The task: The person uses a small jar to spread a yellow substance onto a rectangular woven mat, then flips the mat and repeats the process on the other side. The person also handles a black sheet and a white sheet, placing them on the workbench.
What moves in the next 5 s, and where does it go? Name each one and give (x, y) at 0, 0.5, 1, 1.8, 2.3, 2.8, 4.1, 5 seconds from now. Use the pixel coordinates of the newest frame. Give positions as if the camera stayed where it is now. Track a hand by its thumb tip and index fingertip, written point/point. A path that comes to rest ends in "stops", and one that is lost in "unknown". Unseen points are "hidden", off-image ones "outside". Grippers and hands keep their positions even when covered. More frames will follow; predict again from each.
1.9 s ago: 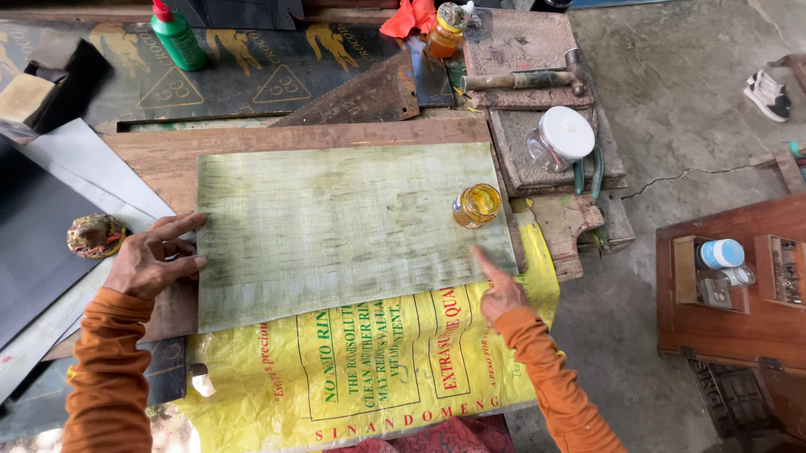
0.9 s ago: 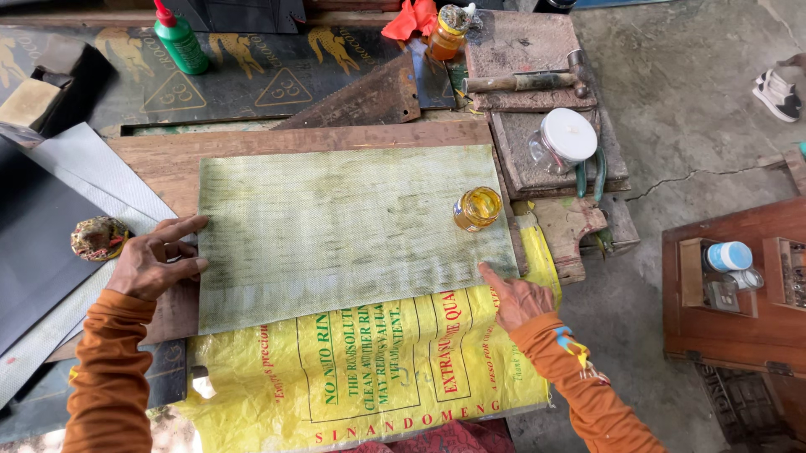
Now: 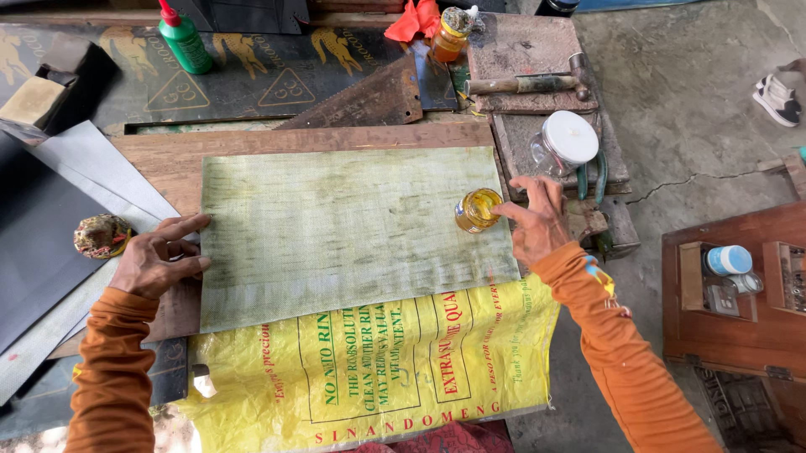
right hand: (528, 228)/(498, 210) (532, 240)/(511, 233) (526, 257)/(497, 250) (508, 244)/(481, 214) (538, 227)/(510, 223) (411, 332)/(411, 269) (351, 340)/(346, 275) (523, 243)/(495, 216)

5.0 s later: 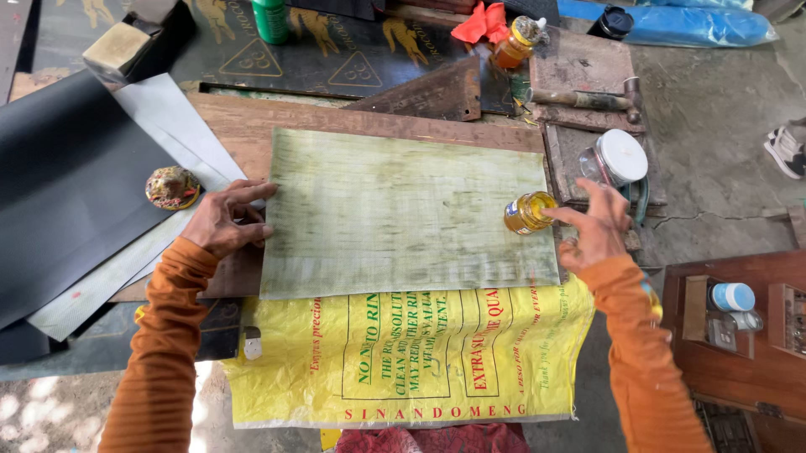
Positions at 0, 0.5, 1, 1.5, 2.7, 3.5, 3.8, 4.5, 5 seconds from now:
left hand: (269, 233)/(274, 188) (266, 237)/(271, 192) (266, 244)/(271, 202) (266, 248)/(268, 201) (262, 250)/(265, 203) (258, 249)/(263, 202) (258, 247)/(262, 200) (259, 240)/(264, 197) (261, 236)/(268, 190)
right hand: (571, 248)/(547, 218) (564, 223)/(538, 208) (431, 301)/(425, 247) (305, 350)/(295, 277) (311, 343)/(287, 269) (305, 348)/(269, 294) (339, 323)/(306, 272) (415, 316)/(395, 263) (534, 238)/(559, 188)

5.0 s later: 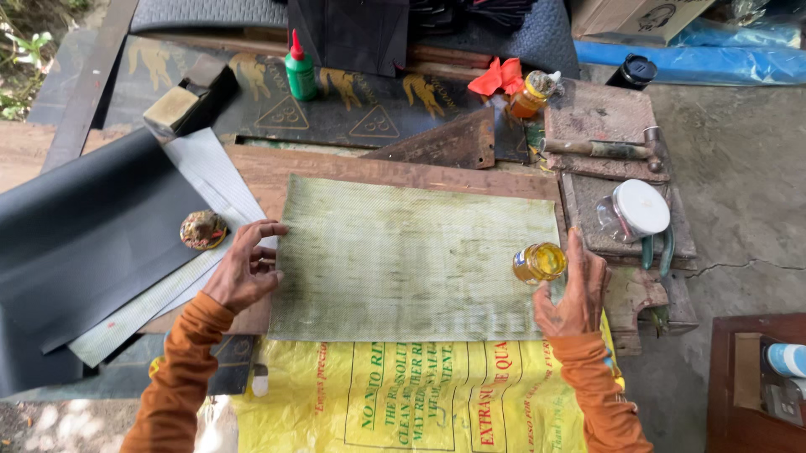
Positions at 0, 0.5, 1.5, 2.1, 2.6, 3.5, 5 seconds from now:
greenish woven rectangular mat: (416, 262) (414, 267) (417, 273) (377, 285) (345, 147) hidden outside
small open jar of yellow glue: (539, 264) (538, 270) (549, 270) (569, 241) (534, 250) (529, 250) (533, 224)
left hand: (275, 277)/(284, 234) (266, 258)/(268, 221) (282, 264)/(278, 239) (236, 304)/(241, 280) (204, 45)/(282, 24) outside (249, 272)/(239, 246)
right hand: (548, 286)/(571, 236) (526, 280)/(576, 226) (533, 279)/(592, 229) (558, 251)/(613, 197) (525, 261)/(573, 204) (517, 260)/(569, 213) (515, 237)/(600, 202)

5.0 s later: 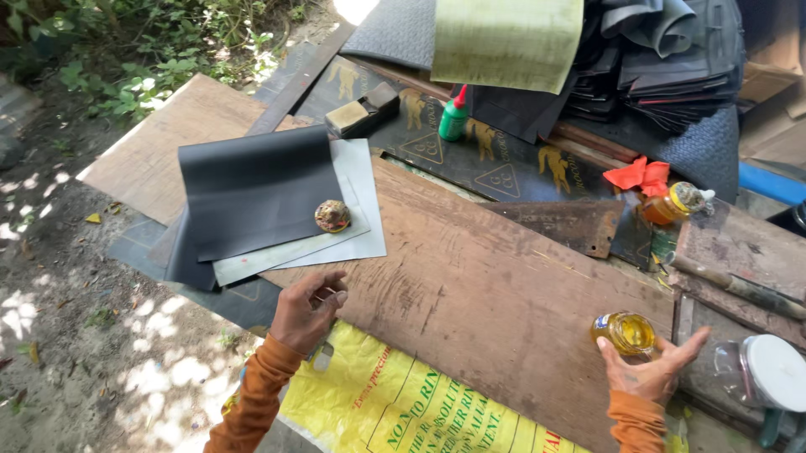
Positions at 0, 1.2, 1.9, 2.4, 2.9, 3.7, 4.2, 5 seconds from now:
small open jar of yellow glue: (623, 333) (581, 319) (581, 319) (581, 319) (581, 319) (581, 319) (581, 319) (620, 335)
round multicolored paperweight: (332, 216) (244, 227) (229, 233) (257, 244) stops
black sheet with white backing and stained edge: (262, 199) (191, 207) (361, 254) (446, 275) (451, 276) (452, 267) (399, 278) (434, 298)
left hand: (343, 297)/(342, 273) (256, 240)/(221, 204) (235, 243)/(194, 206) (402, 299)/(399, 278) (431, 332)/(432, 319) (436, 332)/(434, 321) (261, 252)/(259, 232) (423, 347)/(399, 313)
right hand: (600, 340)/(711, 334) (318, 254)/(334, 201) (450, 235)/(488, 193) (498, 329)/(548, 294) (474, 360)/(535, 319) (488, 338)/(549, 304) (572, 377)/(648, 364) (594, 339)/(683, 315)

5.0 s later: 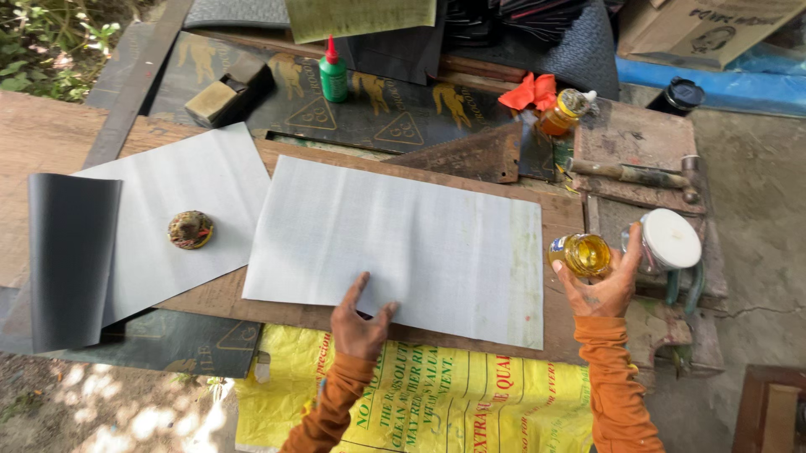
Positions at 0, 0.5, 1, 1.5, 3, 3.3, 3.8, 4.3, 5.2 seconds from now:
small open jar of yellow glue: (581, 255) (543, 272) (561, 272) (591, 303) (586, 284) stops
black sheet with white backing and stained edge: (397, 252) (426, 261) (437, 268) (429, 266) (464, 216) stops
left hand: (393, 302)/(363, 273) (391, 312)/(364, 288) (374, 301)/(375, 263) (398, 231)/(398, 193) (409, 280)/(412, 222) (405, 282)/(415, 230) (400, 279)/(408, 222) (397, 280)/(404, 221) (395, 269)/(400, 213)
right hand: (557, 263)/(636, 226) (520, 290)/(591, 242) (546, 288)/(615, 251) (576, 314)/(649, 284) (637, 330)/(617, 305) (586, 366)/(583, 344) (531, 421)/(545, 358) (517, 419)/(537, 356) (442, 411)/(446, 339)

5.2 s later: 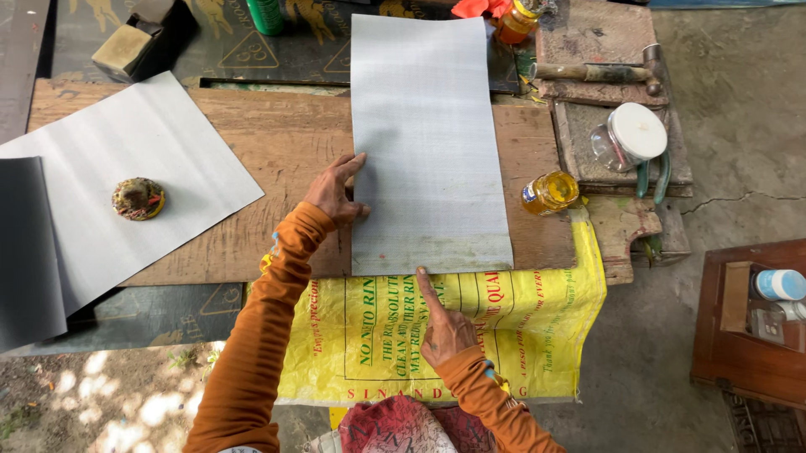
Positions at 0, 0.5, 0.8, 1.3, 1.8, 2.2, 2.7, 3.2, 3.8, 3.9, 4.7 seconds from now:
black sheet with white backing and stained edge: (427, 145) (427, 145) (427, 145) (427, 145) (427, 145) (427, 145) (361, 211) (360, 185) (411, 180) (410, 169) (421, 167)
left hand: (365, 212)/(361, 153) (363, 214)/(358, 155) (363, 215)/(360, 156) (362, 214)/(358, 156) (365, 214)/(360, 154) (372, 212)/(355, 159) (281, 174)/(278, 174) (293, 164)/(294, 153) (434, 90)/(430, 88) (421, 99)/(436, 85) (383, 222)/(368, 171)
right hand: (432, 335)/(426, 269) (388, 338)/(365, 272) (386, 339)/(360, 276) (388, 328)/(356, 275) (523, 320)/(511, 269) (555, 296)/(550, 258) (512, 259)/(516, 214) (475, 195)/(505, 149) (446, 290)/(497, 250) (448, 290)/(491, 251) (543, 216)/(599, 155)

